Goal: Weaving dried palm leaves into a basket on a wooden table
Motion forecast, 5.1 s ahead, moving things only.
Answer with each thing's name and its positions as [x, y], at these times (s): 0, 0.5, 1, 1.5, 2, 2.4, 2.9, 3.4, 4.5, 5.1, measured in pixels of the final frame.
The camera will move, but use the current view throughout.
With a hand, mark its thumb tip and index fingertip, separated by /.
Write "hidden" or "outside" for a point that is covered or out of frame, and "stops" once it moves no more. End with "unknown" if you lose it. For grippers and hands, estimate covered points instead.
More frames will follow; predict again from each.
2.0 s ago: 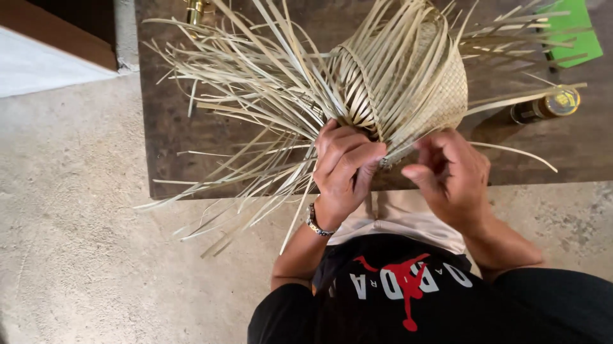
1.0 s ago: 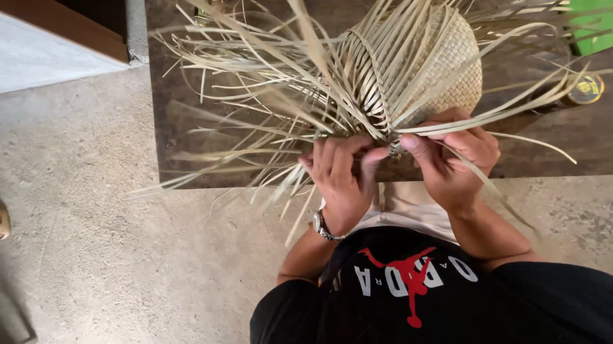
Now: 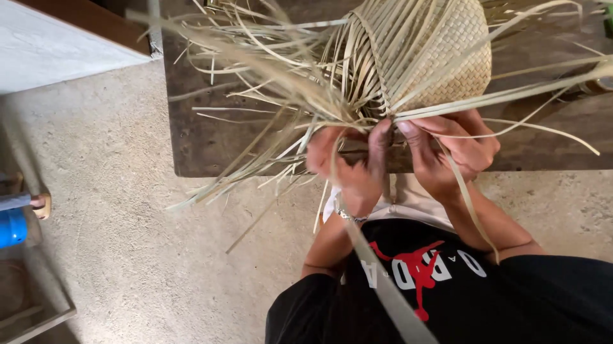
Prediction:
left hand: [382, 127]/[338, 130] [381, 129]/[391, 121] [376, 121]/[396, 120] [375, 124]/[393, 123] [380, 118]/[396, 121] [384, 133]/[389, 120] [393, 132]/[390, 128] [391, 124]/[378, 139] [362, 122]/[394, 119] [403, 125]/[400, 115]
right hand: [405, 120]/[412, 123] [410, 129]/[407, 128] [417, 121]/[425, 123] [414, 127]/[414, 127] [419, 133]/[402, 130] [396, 136]/[406, 122] [457, 146]/[504, 154] [405, 129]/[414, 131] [412, 121]/[411, 125] [401, 131]/[410, 115]

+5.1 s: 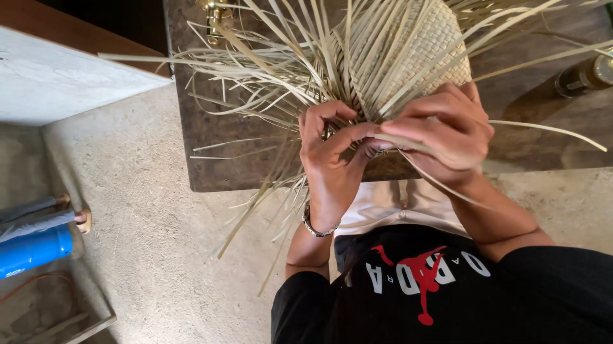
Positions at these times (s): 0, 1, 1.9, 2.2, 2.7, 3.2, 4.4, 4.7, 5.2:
partly woven palm leaf basket: [397, 73] [398, 70] [388, 76] [390, 74] [389, 66] [393, 62] [386, 74] [384, 72] [390, 62]
left hand: [384, 133]/[378, 124] [376, 128]/[365, 132] [364, 129]/[366, 122] [344, 122]/[373, 119] [377, 127]/[372, 118] [372, 121]/[371, 117] [354, 117]/[367, 112] [368, 118]/[373, 111] [373, 120]/[365, 112]
right hand: [382, 139]/[388, 124] [391, 124]/[403, 136] [379, 131]/[387, 129] [396, 128]/[391, 129] [386, 123]/[404, 102] [387, 120]/[395, 121] [398, 106]/[388, 120] [375, 116]/[367, 115] [384, 126]/[390, 109]

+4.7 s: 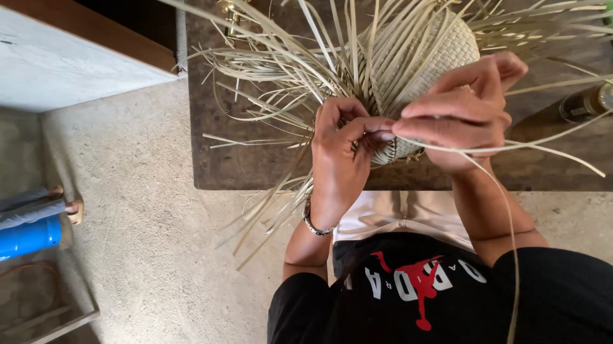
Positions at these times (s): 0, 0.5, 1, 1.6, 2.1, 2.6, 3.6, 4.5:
partly woven palm leaf basket: [406, 82] [412, 74] [409, 74] [396, 93] [397, 90] [399, 88] [402, 87] [406, 86]
left hand: [385, 125]/[392, 119] [389, 128]/[384, 119] [384, 116]/[371, 126] [380, 122]/[381, 113] [381, 120]/[382, 112] [382, 122]/[380, 108] [375, 122]/[384, 116] [384, 129]/[378, 125]
right hand: [395, 124]/[387, 123] [401, 134]/[407, 118] [401, 119]/[416, 133] [448, 65]/[473, 53] [431, 130]/[477, 16] [395, 123]/[414, 101] [416, 110]/[408, 118] [399, 125]/[400, 113]

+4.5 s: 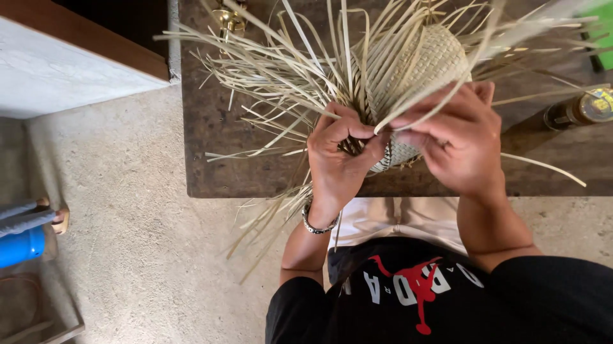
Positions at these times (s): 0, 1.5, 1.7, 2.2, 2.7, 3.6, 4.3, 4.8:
left hand: [381, 136]/[376, 132] [373, 127]/[380, 116] [368, 120]/[381, 114] [384, 128]/[383, 112] [387, 122]/[386, 118] [372, 115]/[358, 118] [376, 112]/[383, 105] [365, 118]/[382, 110]
right hand: [395, 132]/[397, 120] [397, 129]/[394, 128] [405, 90]/[401, 107] [389, 107]/[373, 124] [396, 114]/[399, 111] [393, 92]/[413, 63] [409, 102]/[414, 118] [396, 79]/[390, 90]

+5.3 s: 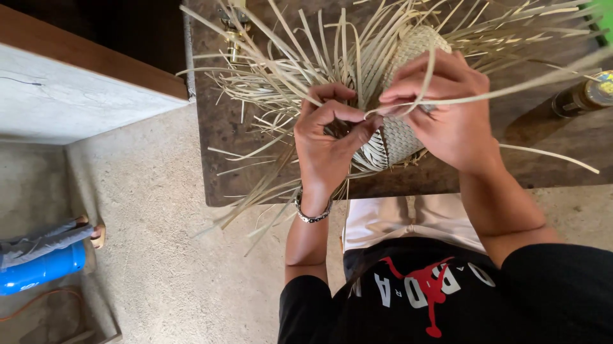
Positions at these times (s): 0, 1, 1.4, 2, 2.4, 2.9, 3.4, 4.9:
partly woven palm leaf basket: [397, 96] [382, 105] [384, 102] [385, 103] [384, 104] [395, 100] [392, 95] [395, 79]
left hand: [380, 122]/[366, 113] [358, 112]/[351, 111] [360, 115]/[359, 106] [358, 113]/[363, 108] [366, 113]/[361, 107] [375, 115]/[370, 103] [358, 106]/[351, 115] [386, 135]/[329, 127]
right hand: [377, 100]/[382, 99] [390, 89]/[421, 50] [368, 100]/[374, 91] [396, 96]/[385, 104] [368, 85]/[366, 106] [377, 102]/[387, 98] [374, 99]/[398, 112] [376, 101]/[397, 92]

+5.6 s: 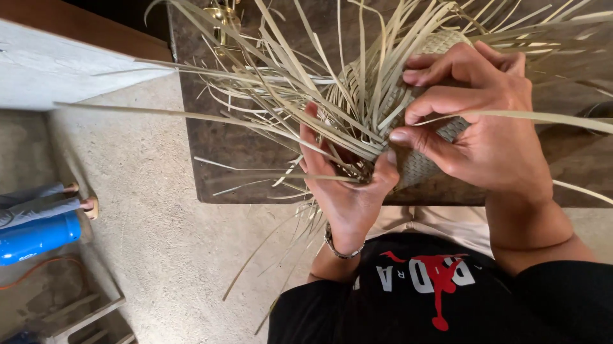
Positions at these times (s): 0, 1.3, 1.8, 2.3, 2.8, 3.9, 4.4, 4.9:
partly woven palm leaf basket: [404, 107] [414, 133] [400, 142] [405, 135] [409, 143] [433, 148] [423, 143] [400, 145]
left hand: [382, 156]/[307, 106] [387, 140]/[318, 94] [241, 106]/[168, 82] [430, 310]/[431, 269] [389, 187]/[309, 163] unknown
right hand: [386, 133]/[411, 124] [392, 133]/[411, 127] [386, 139]/[409, 130] [393, 140]/[416, 127] [397, 163]/[403, 143] [425, 157]/[435, 145] [419, 149]/[429, 136] [500, 162]/[538, 130]

